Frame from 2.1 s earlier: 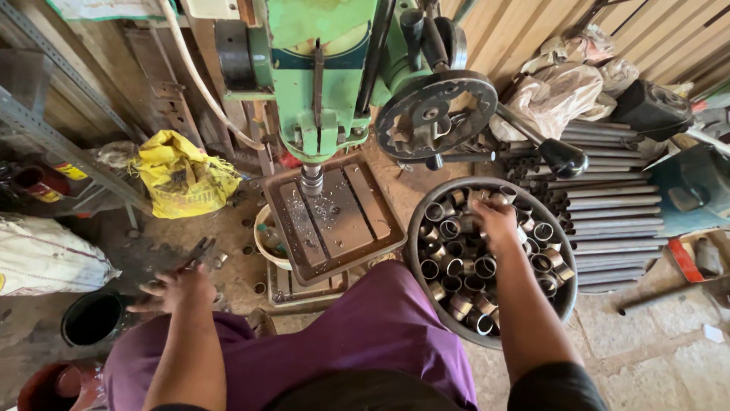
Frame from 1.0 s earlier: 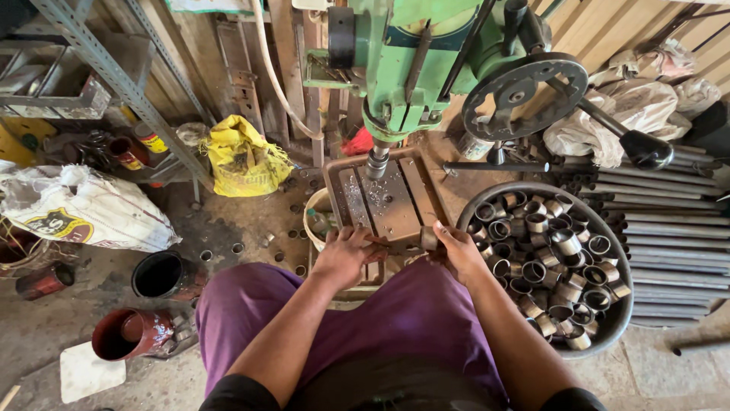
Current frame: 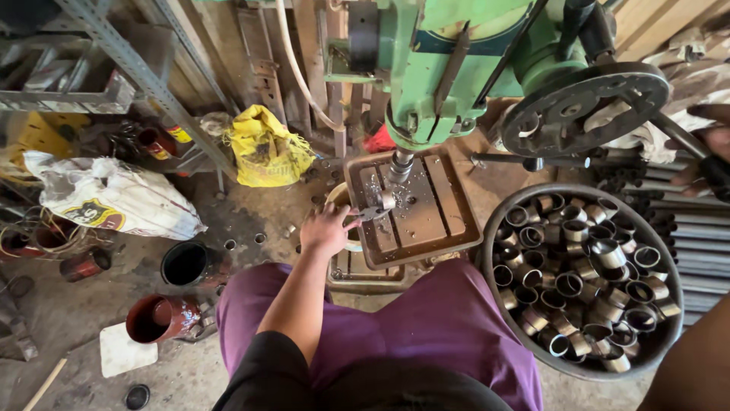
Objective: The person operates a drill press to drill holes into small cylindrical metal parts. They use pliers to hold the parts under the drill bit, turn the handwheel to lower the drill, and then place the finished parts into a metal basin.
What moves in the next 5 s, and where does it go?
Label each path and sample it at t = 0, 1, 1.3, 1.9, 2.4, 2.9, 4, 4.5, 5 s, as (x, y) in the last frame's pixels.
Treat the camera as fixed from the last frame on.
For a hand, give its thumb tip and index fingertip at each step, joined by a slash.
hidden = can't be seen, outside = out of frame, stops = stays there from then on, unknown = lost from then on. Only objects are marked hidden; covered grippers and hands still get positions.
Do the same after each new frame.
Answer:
black drill press handwheel: (582, 111) (585, 111) (580, 109) (584, 107) (593, 107) (598, 109) (584, 109) stops
feed lever with black knob: (696, 151) (615, 155) (577, 156) (571, 153) (571, 158) (553, 173) (610, 163) (593, 149) (567, 152)
right hand: (668, 146)/(646, 141) (602, 163)/(599, 158) (563, 159)/(561, 166) (556, 155)/(555, 159) (556, 153)/(556, 155) (566, 134)/(555, 140) (597, 166)/(586, 138) (581, 156)/(597, 144) (551, 146)/(559, 149)

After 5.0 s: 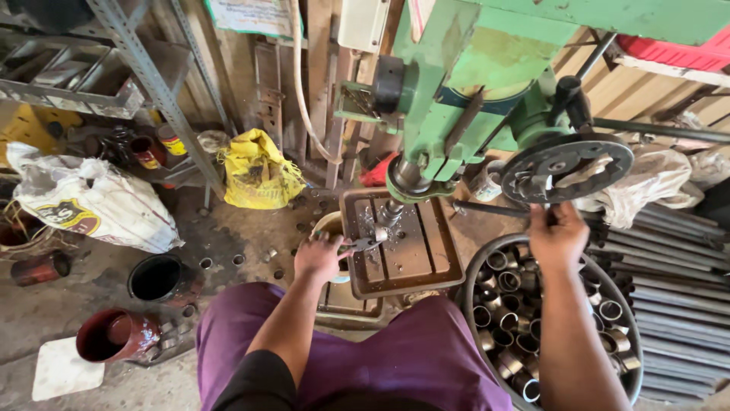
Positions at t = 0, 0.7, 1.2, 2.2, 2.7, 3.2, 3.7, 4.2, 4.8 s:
metal pliers: (359, 245) (347, 240) (275, 245) (352, 252) (393, 273) (393, 276) (379, 264) (360, 249) (361, 246)
short metal sleeve: hidden hidden hidden (476, 269) (424, 265) (422, 266) (401, 250) (382, 239) (381, 234)
feed lever with black knob: (550, 209) (668, 225) (668, 225) (668, 225) (668, 225) (668, 225) (668, 225) (657, 230) (591, 210)
left hand: (350, 250)/(338, 240) (327, 252)/(326, 237) (279, 248)/(256, 241) (329, 274)/(346, 268) (363, 291)/(374, 281) (366, 287)/(378, 283) (358, 273)/(351, 260) (352, 256)/(340, 247) (351, 253)/(337, 242)
right hand: (536, 202)/(543, 205) (652, 245)/outside (567, 283)/(575, 266) (486, 266)/(487, 255) (425, 275)/(428, 254) (423, 278)/(426, 254) (467, 256)/(466, 247) (662, 204)/(626, 213) (578, 232)/(573, 232)

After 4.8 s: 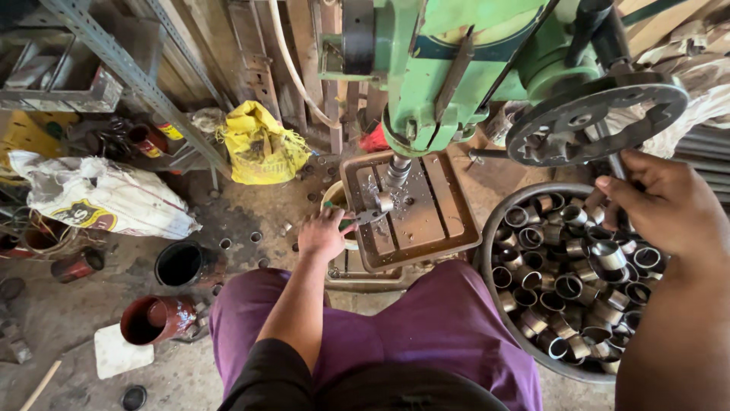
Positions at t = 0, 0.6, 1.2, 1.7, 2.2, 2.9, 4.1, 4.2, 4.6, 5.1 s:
feed lever with black knob: (617, 169) (620, 164) (624, 160) (586, 165) (569, 167) (563, 169) (582, 186) (583, 188) (702, 160) (597, 162)
right hand: (601, 183)/(595, 183) (600, 178)/(598, 184) (605, 172)/(600, 175) (566, 167)/(564, 171) (563, 159)/(565, 163) (557, 156)/(557, 158) (572, 99)/(568, 97) (585, 84)/(581, 81) (630, 130)/(624, 120) (581, 171)/(583, 161)

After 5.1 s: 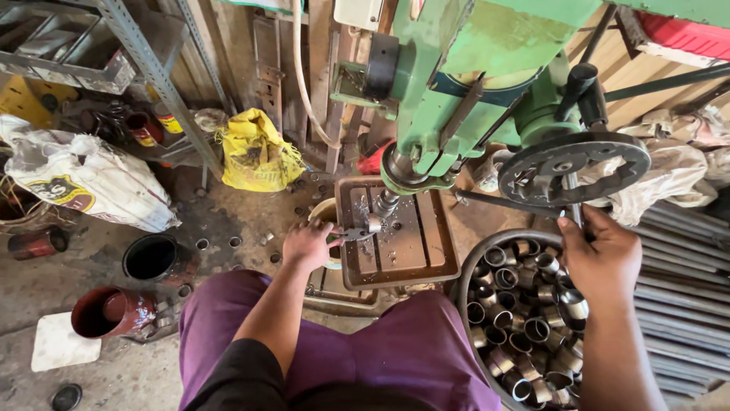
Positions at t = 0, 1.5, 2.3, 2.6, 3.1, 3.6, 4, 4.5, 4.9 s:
metal pliers: (352, 235) (324, 221) (260, 231) (305, 226) (377, 266) (395, 293) (397, 289) (399, 276) (359, 240)
short metal sleeve: (373, 224) (344, 202) hidden hidden hidden hidden hidden hidden hidden
short metal sleeve: hidden hidden hidden (537, 281) (447, 262) (444, 263) (439, 261) (422, 260) (382, 229)
feed lever with black knob: (576, 211) (706, 246) stops
left hand: (341, 241)/(329, 229) (303, 244)/(302, 228) (274, 247)/(250, 234) (287, 264)/(298, 245) (349, 290)/(360, 280) (376, 307)/(384, 288) (378, 298)/(389, 294) (371, 294)/(380, 282) (350, 248)/(337, 234)
right hand: (561, 220)/(563, 212) (633, 284)/(649, 277) (569, 296)/(570, 301) (553, 278)/(545, 275) (464, 257)/(450, 254) (450, 265)/(449, 268) (443, 267)/(443, 269) (438, 267)/(435, 262) (589, 242)/(578, 241)

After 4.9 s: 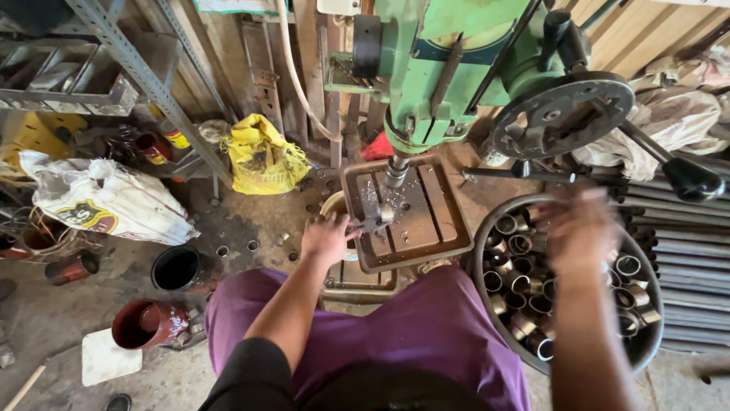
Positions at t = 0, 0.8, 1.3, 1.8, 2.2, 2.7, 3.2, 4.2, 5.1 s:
feed lever with black knob: (673, 167) (564, 161) (572, 158) (561, 161) (555, 163) (552, 165) (545, 189) (619, 185) (570, 157)
right hand: (584, 195)/(574, 195) (563, 175)/(557, 182) (568, 174)/(569, 173) (549, 174)/(556, 162) (545, 170)/(554, 159) (544, 168)/(547, 164) (556, 138)/(560, 138) (592, 164)/(583, 154) (563, 166)/(579, 151)

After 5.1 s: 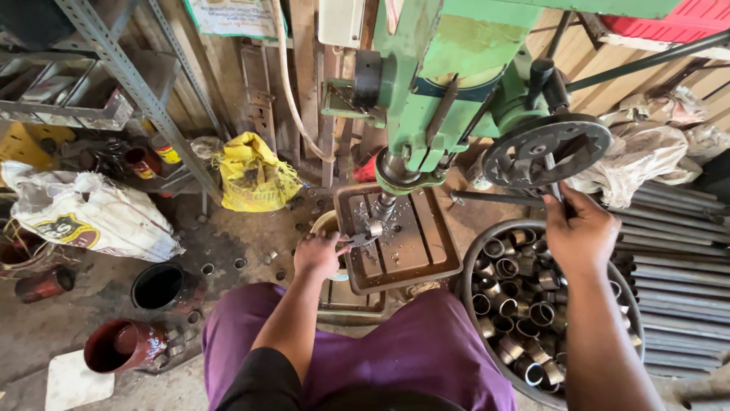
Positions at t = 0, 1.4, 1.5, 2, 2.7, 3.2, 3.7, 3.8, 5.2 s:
metal pliers: (356, 241) (339, 241) (321, 247) (278, 259) (397, 273) (418, 276) (410, 277) (411, 278) (358, 244)
short metal sleeve: (374, 228) (353, 225) (342, 234) hidden hidden hidden hidden hidden hidden
short metal sleeve: hidden hidden hidden hidden (480, 272) (448, 273) (436, 270) (438, 271) (378, 230)
black drill press handwheel: (545, 152) (564, 152) (564, 152) (564, 152) (564, 152) (564, 152) (564, 152) (564, 152) (556, 155)
feed lever with black knob: (557, 188) (634, 217) (634, 217) (634, 217) (634, 217) (634, 217) (634, 217) (634, 217) (593, 195)
left hand: (346, 248)/(335, 237) (314, 263)/(321, 247) (305, 264)/(310, 251) (281, 277)/(263, 255) (382, 283)/(392, 269) (401, 290)/(403, 286) (387, 288)/(391, 282) (389, 288)/(393, 282) (348, 250)/(336, 244)
right hand: (550, 196)/(564, 182) (582, 247)/(627, 235) (568, 257)/(593, 243) (521, 294)/(521, 280) (494, 273)/(487, 261) (463, 269)/(454, 258) (452, 260)/(452, 247) (447, 264)/(447, 249) (579, 212)/(569, 206)

